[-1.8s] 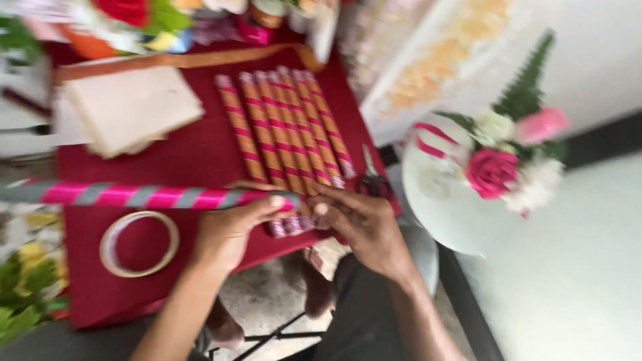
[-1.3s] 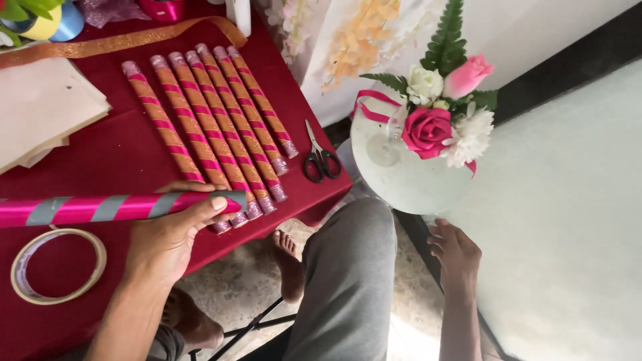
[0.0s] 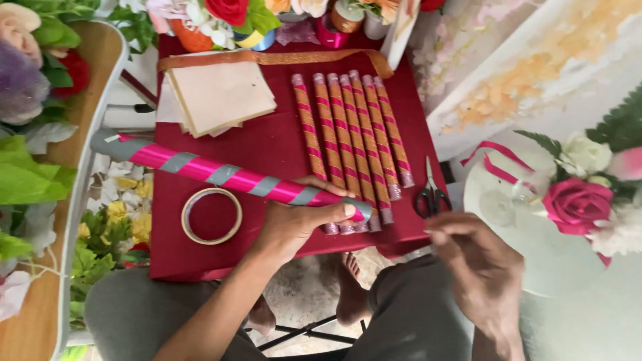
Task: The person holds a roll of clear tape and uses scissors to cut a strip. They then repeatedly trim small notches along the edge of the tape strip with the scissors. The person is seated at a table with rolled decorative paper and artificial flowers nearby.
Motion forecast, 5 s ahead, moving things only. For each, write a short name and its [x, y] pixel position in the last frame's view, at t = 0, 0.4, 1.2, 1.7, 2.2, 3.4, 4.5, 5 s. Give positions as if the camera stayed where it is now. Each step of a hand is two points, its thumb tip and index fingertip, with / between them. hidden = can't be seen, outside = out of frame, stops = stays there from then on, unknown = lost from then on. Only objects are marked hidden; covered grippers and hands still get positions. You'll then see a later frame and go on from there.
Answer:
pink tube with gray spiral stripe: [236, 178] [226, 174] [227, 173] [227, 173] [225, 176] [244, 170] [297, 134] [297, 148]
left hand: [350, 211]/[344, 196] [340, 201]/[334, 186] [341, 200]/[335, 188] [340, 203]/[336, 190] [341, 212]/[337, 193] [347, 217]/[342, 200] [291, 281]/[307, 252] unknown
right hand: [436, 236]/[431, 231] [361, 202]/[359, 202] [355, 206]/[355, 204] [350, 210]/[353, 205] [357, 209]/[359, 191] [357, 223]/[360, 219] [327, 228]/[327, 223] [310, 217]/[321, 216]

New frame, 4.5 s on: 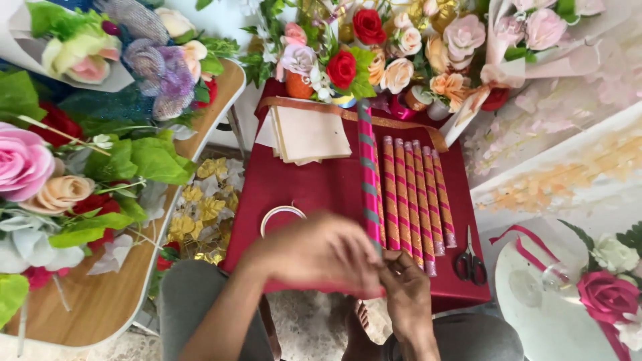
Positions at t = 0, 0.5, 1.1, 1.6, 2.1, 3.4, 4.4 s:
pink tube with gray spiral stripe: [369, 178] [365, 189] [362, 189] [361, 206] stops
roll of tape: [283, 221] [283, 221] [283, 221] [283, 221] [285, 230] outside outside
black-handled scissors: [469, 257] [469, 257] [469, 257] [469, 256] [470, 257] outside outside
right hand: [376, 263]/[375, 259] [362, 251]/[370, 252] [355, 261]/[371, 259] [458, 269]/[472, 276] [459, 265]/[475, 268] [458, 355]/outside outside

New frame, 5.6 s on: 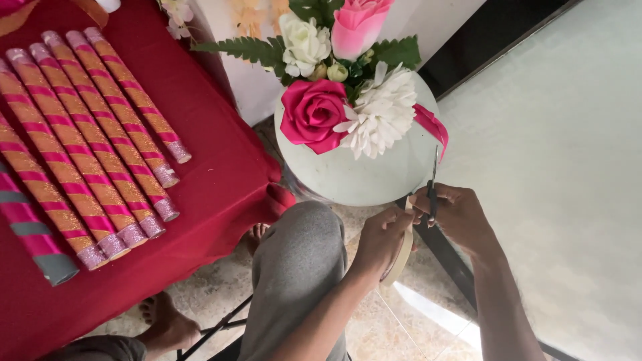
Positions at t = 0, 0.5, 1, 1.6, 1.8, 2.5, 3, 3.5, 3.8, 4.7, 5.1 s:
roll of tape: [399, 251] [405, 255] stops
black-handled scissors: [432, 189] [431, 187] [432, 185] [432, 185] [429, 183] [423, 180] [453, 195] [461, 213] [460, 211] stops
left hand: [412, 212]/[418, 222] [409, 206]/[418, 217] [412, 207]/[420, 219] [411, 208]/[421, 220] [411, 206]/[418, 215] [410, 203]/[423, 209] [413, 207]/[428, 216] stops
right hand: [410, 199]/[412, 203] [407, 198]/[411, 204] [408, 195]/[412, 201] [410, 195]/[415, 202] [408, 194]/[415, 202] [413, 198]/[420, 197] [442, 215]/[469, 218] [454, 227]/[495, 221] [451, 225]/[494, 213] [450, 224]/[494, 204] [450, 222]/[493, 201]

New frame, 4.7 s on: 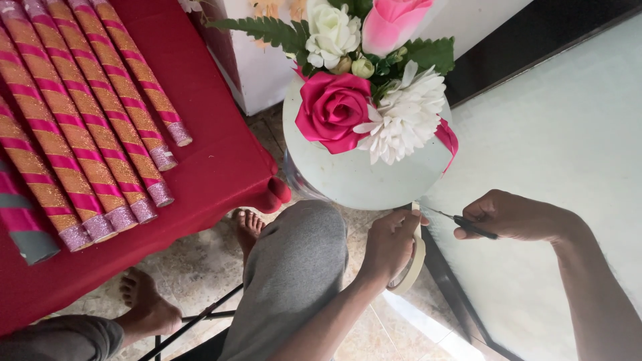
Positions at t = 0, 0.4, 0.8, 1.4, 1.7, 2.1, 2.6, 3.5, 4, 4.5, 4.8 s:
black-handled scissors: [460, 222] [460, 219] [463, 224] [450, 192] [429, 188] [422, 186] [449, 202] [420, 186] [433, 188] [458, 235] [463, 231]
right hand: [451, 235]/[498, 220] [451, 234]/[497, 217] [455, 240]/[497, 229] [445, 207]/[462, 217] [428, 202]/[448, 207] [421, 204]/[434, 198] [436, 216]/[476, 223] [418, 206]/[436, 203] [423, 204]/[452, 210] [450, 250]/[491, 247] [452, 247]/[493, 244]

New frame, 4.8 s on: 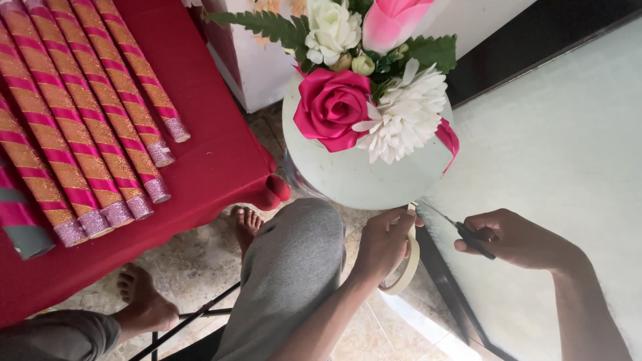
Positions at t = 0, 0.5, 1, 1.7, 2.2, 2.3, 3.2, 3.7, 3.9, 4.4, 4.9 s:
roll of tape: [401, 263] [402, 264] [402, 264] [399, 267] [420, 260] [421, 262] outside outside outside outside outside
black-handled scissors: [462, 231] [451, 230] [451, 230] [460, 231] [464, 257] [465, 261] [427, 325] [412, 344] [402, 356] outside [406, 341]
left hand: [412, 209]/[422, 229] [412, 213]/[422, 227] [413, 211]/[423, 230] [410, 215]/[422, 232] [421, 222]/[407, 244] [418, 225]/[415, 240] [351, 341]/[334, 353] outside outside outside [306, 359]/outside
right hand: [452, 246]/[493, 244] [443, 244]/[485, 238] [443, 243]/[486, 235] [450, 245]/[491, 243] [453, 274]/[505, 272] [455, 282]/[507, 277] [436, 359]/[460, 349] outside outside outside outside/[384, 325]

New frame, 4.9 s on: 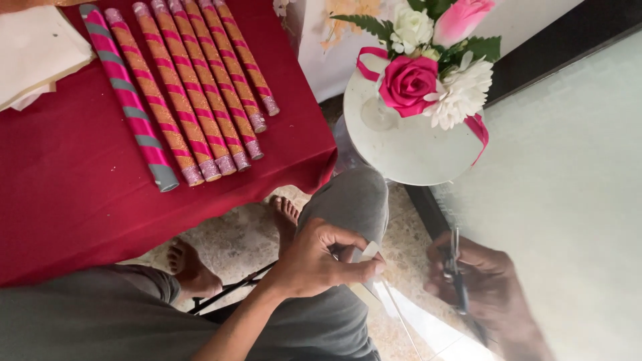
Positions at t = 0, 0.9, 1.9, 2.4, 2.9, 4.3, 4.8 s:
roll of tape: [363, 283] [380, 273] [400, 269] [399, 272] [398, 264] hidden hidden
black-handled scissors: [455, 269] [436, 260] [479, 182] [471, 180] [433, 279] [465, 215] [467, 209]
left hand: [385, 264]/[334, 272] [402, 261]/[364, 268] [416, 242]/[418, 255] [418, 241]/[417, 254] [408, 219]/[413, 233] [450, 213]/[452, 230] [453, 206]/[455, 222]
right hand: [430, 292]/[437, 257] [405, 266]/[412, 263] [458, 181]/[454, 183] [455, 179]/[452, 179] [408, 288]/[410, 275] [444, 218]/[448, 218] [450, 211]/[452, 212]

